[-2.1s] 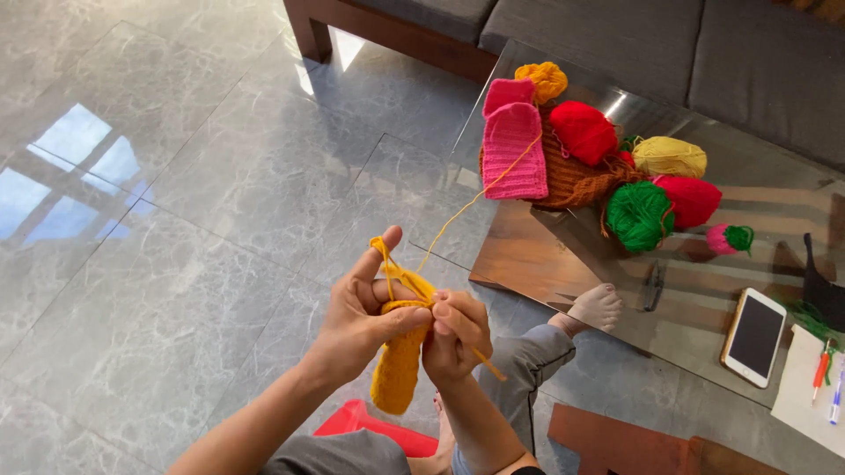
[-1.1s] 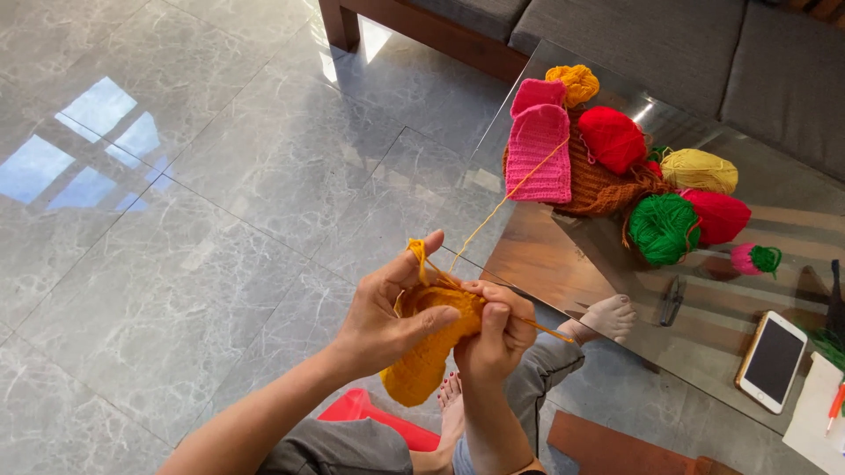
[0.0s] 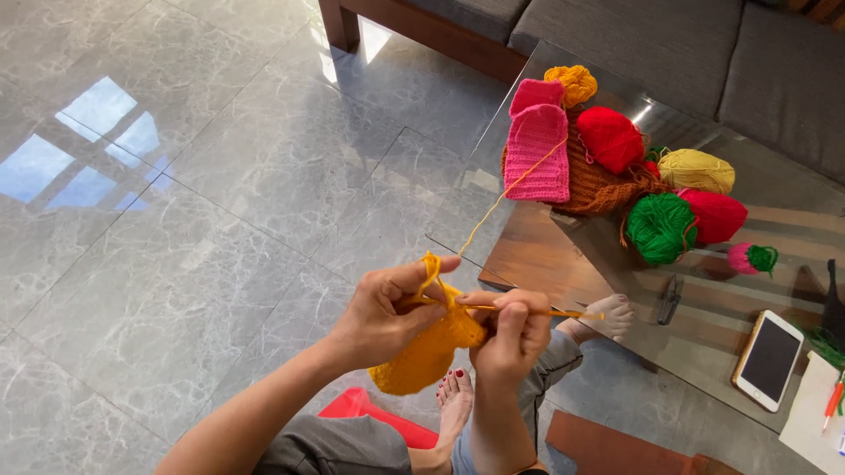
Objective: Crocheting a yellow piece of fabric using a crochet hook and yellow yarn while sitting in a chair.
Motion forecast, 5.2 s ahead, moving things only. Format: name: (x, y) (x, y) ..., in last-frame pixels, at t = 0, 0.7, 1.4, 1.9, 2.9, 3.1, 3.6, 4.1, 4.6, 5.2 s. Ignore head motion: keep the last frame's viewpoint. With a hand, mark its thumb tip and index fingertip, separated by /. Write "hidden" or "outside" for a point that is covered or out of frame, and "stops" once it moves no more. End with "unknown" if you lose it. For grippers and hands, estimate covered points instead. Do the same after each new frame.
yellow crocheted piece: (420, 352) (424, 345) (428, 359) (431, 363) (412, 361) (406, 366) (370, 383) (412, 385) (410, 364) (433, 375)
orange metal crochet hook: (531, 311) (525, 327) (514, 295) (500, 284) (517, 322) (522, 343) (501, 316) (493, 297) (510, 306) (526, 325)
left hand: (444, 309)/(453, 290) (435, 303)/(441, 302) (448, 309)/(444, 250) (449, 304)/(444, 250) (435, 308)/(442, 253) (431, 314)/(445, 263) (423, 350)/(456, 326) (441, 328)/(449, 261) (442, 319)/(450, 265) (462, 334)/(462, 272)
right hand: (521, 307)/(502, 309) (511, 316)/(493, 318) (513, 291)/(493, 296) (512, 282)/(492, 283) (515, 319)/(497, 310) (508, 343)/(492, 328) (494, 318)/(474, 326) (505, 294)/(483, 294) (513, 306)/(491, 302) (519, 323)/(496, 316)

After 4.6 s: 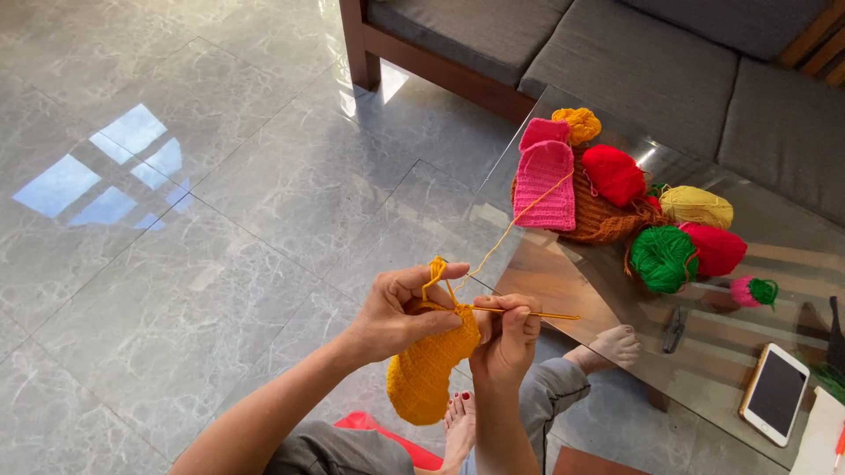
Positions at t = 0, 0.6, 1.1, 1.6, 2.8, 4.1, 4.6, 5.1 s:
yellow crocheted piece: (426, 362) (447, 374) outside outside outside outside outside outside
orange metal crochet hook: (520, 313) (535, 331) outside outside outside outside outside outside
left hand: (458, 319)/(466, 271) (475, 336)/(477, 279) (436, 474)/(451, 431) outside outside/(325, 449) outside/(366, 474) outside outside
right hand: (523, 312)/(502, 309) (528, 328)/(506, 323) (494, 445)/(490, 424) outside outside outside outside outside

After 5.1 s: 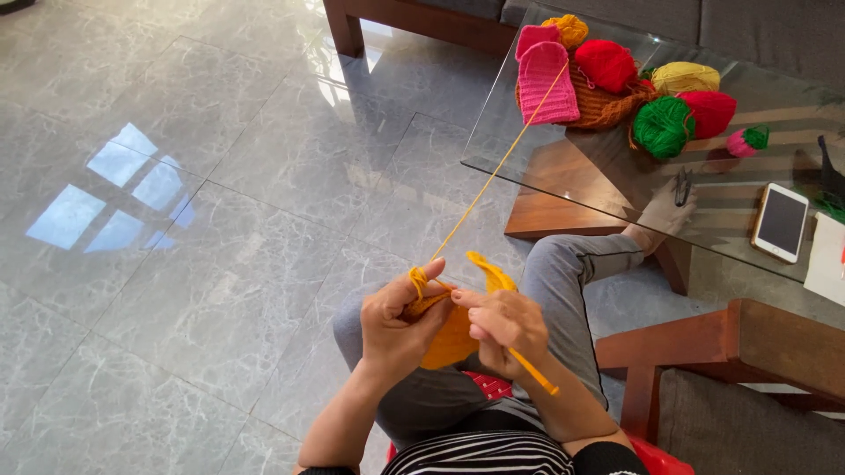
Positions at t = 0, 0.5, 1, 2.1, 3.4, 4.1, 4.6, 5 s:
yellow crocheted piece: (449, 335) (451, 353) (443, 355) (446, 351) (451, 354) (454, 353) (441, 362) (441, 357)
orange metal crochet hook: (512, 351) (513, 349) (536, 301) (527, 302) (517, 312) (512, 296) (542, 303) (533, 289)
left hand: (452, 301)/(445, 272) (464, 320)/(447, 245) (452, 316)/(446, 255) (466, 317)/(447, 247) (462, 301)/(435, 246) (465, 319)/(431, 236) (456, 329)/(434, 244) (453, 316)/(436, 245)
right hand: (470, 334)/(467, 321) (477, 330)/(470, 315) (531, 305)/(506, 306) (512, 298)/(492, 294) (486, 296)/(476, 291) (505, 298)/(488, 293) (530, 304)/(509, 298) (535, 291)/(512, 290)

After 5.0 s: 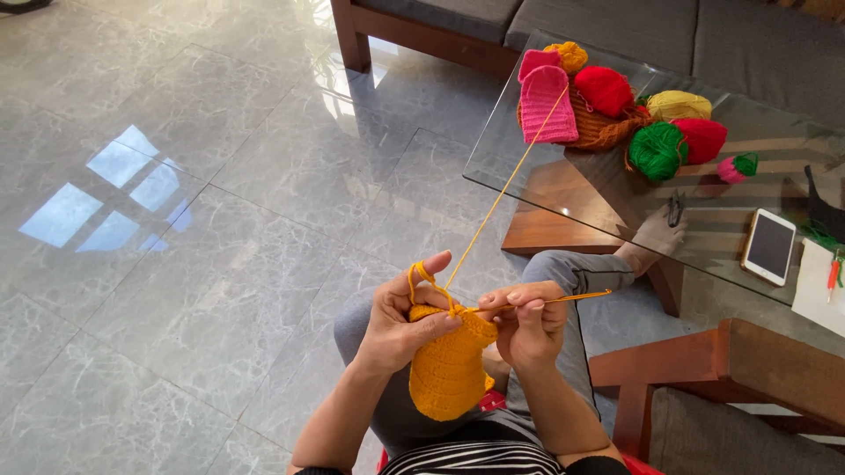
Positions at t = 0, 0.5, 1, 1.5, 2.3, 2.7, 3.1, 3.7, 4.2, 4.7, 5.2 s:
yellow crocheted piece: (448, 365) (449, 360) (455, 362) (450, 365) (449, 364) (451, 362) (455, 361) (461, 358) (459, 356) (460, 354) (444, 367)
orange metal crochet hook: (539, 302) (539, 309) (532, 333) (535, 302) (537, 311) (545, 328) (521, 321) (523, 327) (524, 313) (540, 323) (544, 319)
left hand: (461, 325)/(447, 256) (455, 318)/(451, 288) (456, 310)/(450, 284) (458, 319)/(456, 300) (456, 314)/(454, 299) (457, 312)/(451, 298) (464, 316)/(441, 255) (470, 316)/(427, 249) (468, 321)/(437, 249) (464, 319)/(442, 259) (451, 326)/(455, 276)
right hand: (542, 304)/(518, 303) (528, 307)/(511, 303) (509, 325)/(496, 317) (533, 302)/(510, 304) (530, 310)/(511, 308) (521, 321)/(503, 313) (488, 313)/(482, 310) (484, 312)/(478, 309) (496, 306)/(485, 301) (516, 314)/(502, 305) (538, 318)/(518, 313)

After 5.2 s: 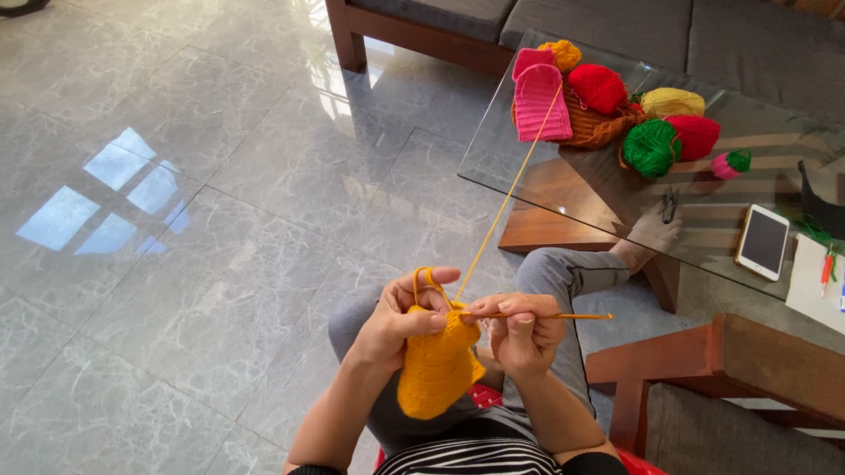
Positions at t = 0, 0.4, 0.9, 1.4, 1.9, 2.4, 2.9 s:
yellow crocheted piece: (437, 364) (434, 377) (464, 353) (530, 345) (770, 396) outside outside
orange metal crochet hook: (536, 315) (516, 294) (526, 294) (580, 273) outside hidden hidden
small golden-yellow yarn ball: (560, 55) (560, 55) (560, 55) (560, 55) (560, 55) (560, 55) (618, 77)
left hand: (444, 324)/(448, 274) (450, 337)/(458, 298) (447, 312)/(459, 294) (317, 263)/(313, 247) (399, 252)/(393, 219) (572, 47)/(566, 46) outside
right hand: (531, 314)/(510, 309) (518, 295)/(499, 302) (500, 291)/(489, 293) (565, 270)/(551, 274) outside (663, 216)/(661, 228) (682, 218)/(671, 222)

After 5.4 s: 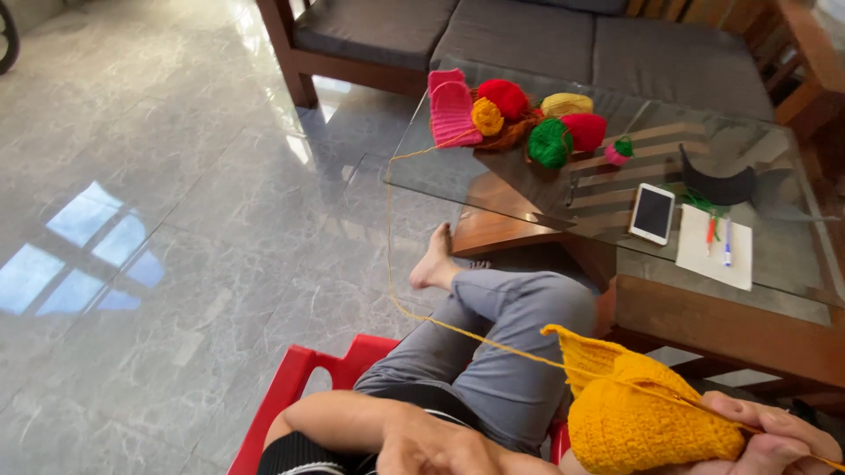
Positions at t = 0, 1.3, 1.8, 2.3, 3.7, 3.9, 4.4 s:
yellow crocheted piece: (639, 414) hidden hidden (623, 395) (550, 404) (537, 408) (509, 388)
orange metal crochet hook: (726, 420) hidden hidden (750, 409) (623, 397) (612, 408) (596, 383)

